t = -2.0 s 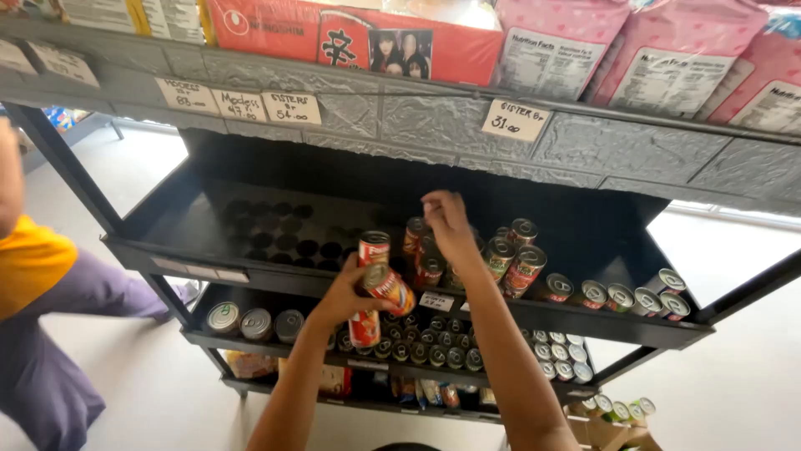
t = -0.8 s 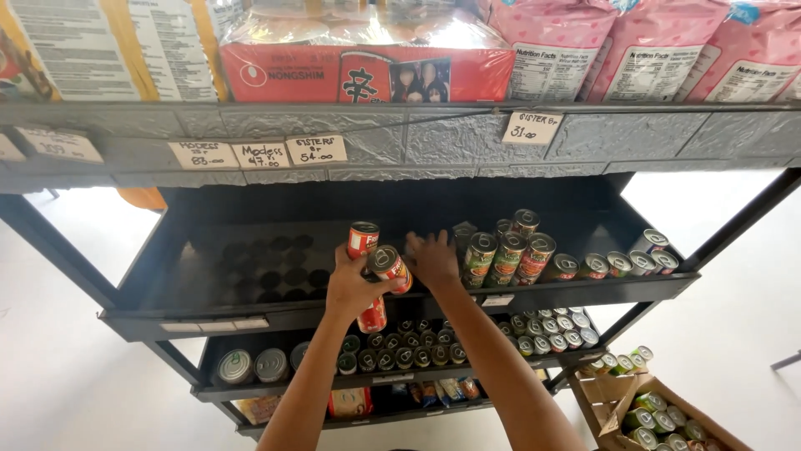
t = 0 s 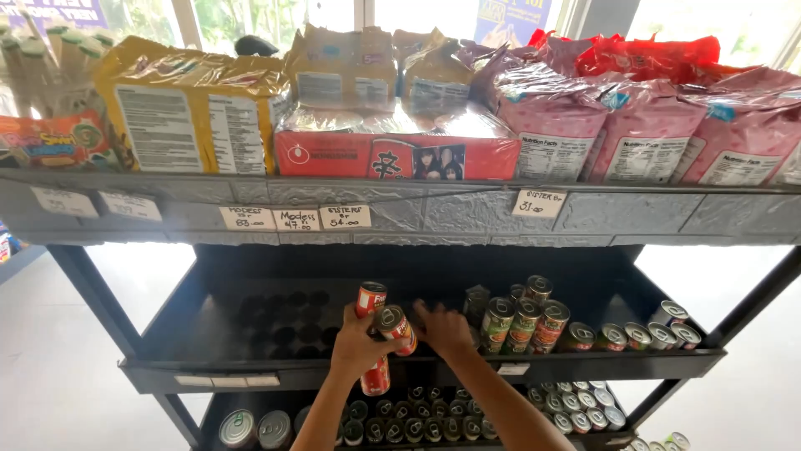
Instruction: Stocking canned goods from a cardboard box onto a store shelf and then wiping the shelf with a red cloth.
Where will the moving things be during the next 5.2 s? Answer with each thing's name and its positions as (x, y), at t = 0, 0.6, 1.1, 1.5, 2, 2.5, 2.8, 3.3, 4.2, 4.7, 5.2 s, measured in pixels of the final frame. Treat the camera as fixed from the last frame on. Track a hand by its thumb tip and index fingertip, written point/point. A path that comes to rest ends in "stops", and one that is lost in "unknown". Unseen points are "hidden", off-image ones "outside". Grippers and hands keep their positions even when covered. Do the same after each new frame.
bunch of red cans: (380, 333) (375, 332) (375, 336) (368, 341) (362, 339) (349, 345) (349, 352) (415, 405) outside (729, 440) (702, 436)
three red-orange cans: hidden hidden (418, 337) (413, 338) (416, 322) (406, 320) (414, 317) (486, 426) outside outside outside
left hand: (403, 344)/(384, 316) (398, 342)/(380, 315) (399, 347)/(379, 322) (390, 355)/(373, 326) (389, 355)/(362, 318) (375, 359)/(354, 325) (369, 365)/(352, 334) outside/(426, 401) outside outside/(737, 446) outside/(711, 444)
right hand: (418, 327)/(423, 301) (399, 350)/(404, 328) (406, 348)/(400, 317) (407, 352)/(395, 320) (406, 324)/(399, 290) (396, 312)/(394, 286) (418, 287)/(420, 281) (522, 402)/(496, 411) outside outside outside

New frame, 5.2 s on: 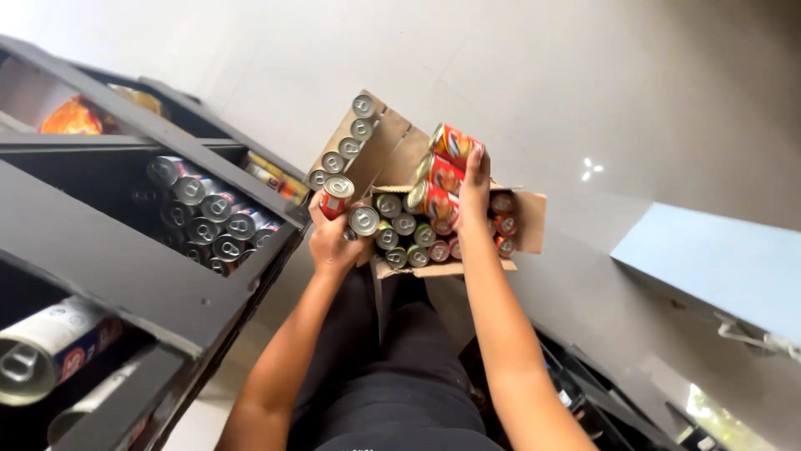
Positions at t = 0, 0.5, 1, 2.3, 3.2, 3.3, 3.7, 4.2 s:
bunch of red cans: (348, 209) (333, 170) (339, 154) (341, 174) (354, 184) (347, 184) (351, 186) (347, 180)
three red-orange cans: (444, 175) (399, 128) (388, 123) stops
left hand: (376, 233)/(360, 209) (365, 198)/(350, 175) (368, 185)/(355, 161) (366, 190)/(352, 172) (365, 198)/(355, 171) (369, 194)/(347, 175) (361, 204)/(350, 180) (361, 191)/(340, 173)
right hand: (471, 146)/(477, 144) (405, 104)/(425, 102) (387, 107)/(410, 102) (401, 185)/(402, 191) (354, 163)/(354, 137) (374, 157)/(371, 133) (381, 179)/(358, 168) (384, 176)/(361, 166)

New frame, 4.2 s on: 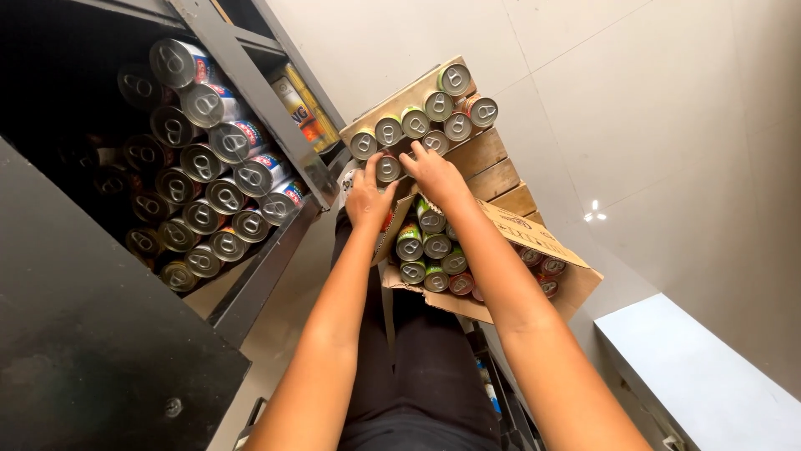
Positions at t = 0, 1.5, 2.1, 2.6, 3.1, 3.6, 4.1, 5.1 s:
bunch of red cans: (387, 173) (391, 177) (407, 163) stops
left hand: (394, 186)/(380, 155) (410, 190)/(382, 189) (386, 210)/(382, 203) (391, 359)/(398, 336) outside outside outside outside
right hand: (426, 178)/(406, 156) (422, 174)/(406, 151) (490, 197)/(484, 189) (401, 383)/(395, 373) outside outside outside outside

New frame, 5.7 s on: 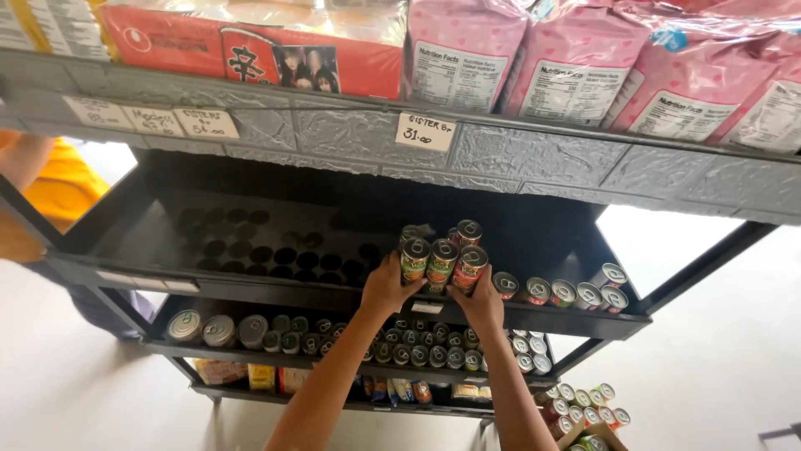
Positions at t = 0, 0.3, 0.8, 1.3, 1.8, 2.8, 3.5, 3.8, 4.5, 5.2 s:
stack of two green cans: (414, 261) (412, 265) (405, 267) (410, 273) (485, 374) (623, 435) (648, 399) (633, 424) (605, 444) (612, 426)
stack of two red cans: (468, 271) (468, 273) (472, 272) (495, 278) (558, 401) outside outside outside outside (625, 443)
left hand: (424, 284)/(400, 258) (423, 284)/(401, 256) (417, 289)/(396, 262) (424, 290)/(406, 258) (489, 404)/(490, 371) outside/(624, 436) (657, 414)/(647, 397) (638, 440)/(640, 421) (596, 437)/(616, 436) (603, 413)/(629, 423)
right hand: (444, 288)/(485, 263) (447, 289)/(481, 267) (451, 287)/(489, 264) (462, 291)/(508, 275) (526, 399)/(565, 411) outside outside outside (663, 442)/outside outside/(631, 436)

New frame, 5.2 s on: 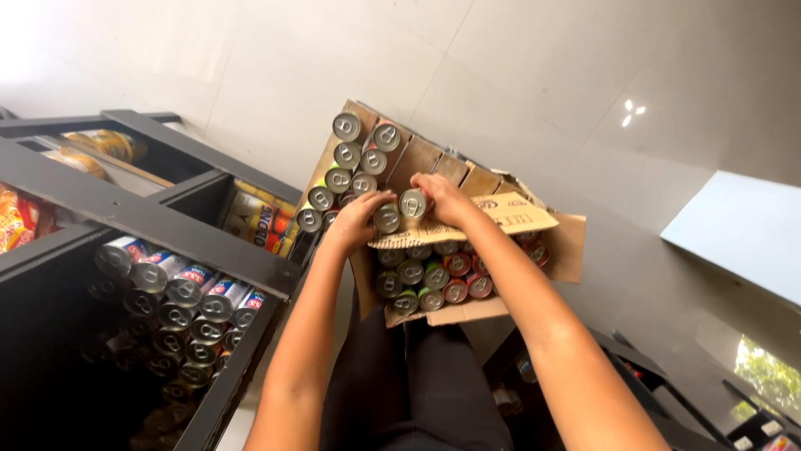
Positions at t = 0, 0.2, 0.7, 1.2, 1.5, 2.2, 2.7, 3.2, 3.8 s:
left hand: (365, 223)/(395, 197) (366, 217)/(385, 197) (398, 210)/(398, 196) (402, 208)/(401, 200) (402, 208)/(401, 199) (382, 269)/(373, 248) (366, 443)/(356, 427) outside outside
right hand: (429, 213)/(412, 186) (427, 215)/(412, 187) (424, 209)/(407, 189) (441, 212)/(413, 185) (437, 211)/(408, 188) (454, 251)/(430, 245) (406, 419)/(380, 427) outside outside

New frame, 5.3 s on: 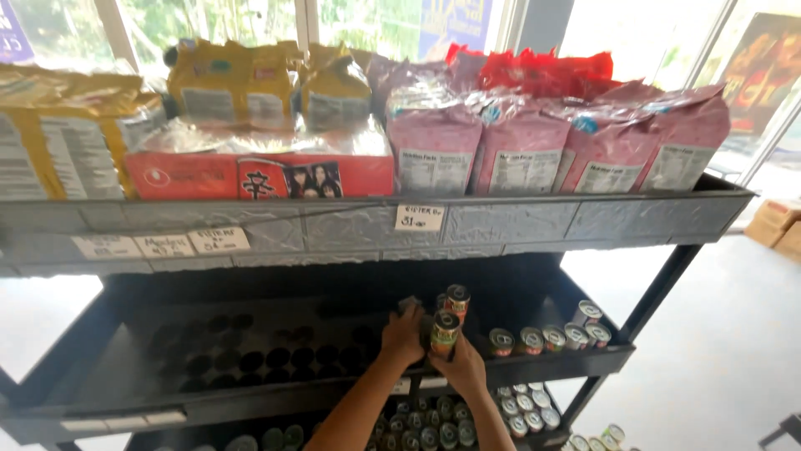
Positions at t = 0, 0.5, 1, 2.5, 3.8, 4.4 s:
bunch of green cans: (411, 313) (415, 313) (417, 317) (454, 408) outside outside
stack of two green cans: (443, 336) (444, 337) (451, 338) outside outside outside
left hand: (422, 345)/(420, 309) (423, 347)/(431, 319) (414, 357)/(427, 322) (466, 444)/(450, 404) outside outside
right hand: (432, 358)/(450, 323) (432, 360)/(445, 328) (436, 362)/(452, 332) outside/(528, 435) outside outside

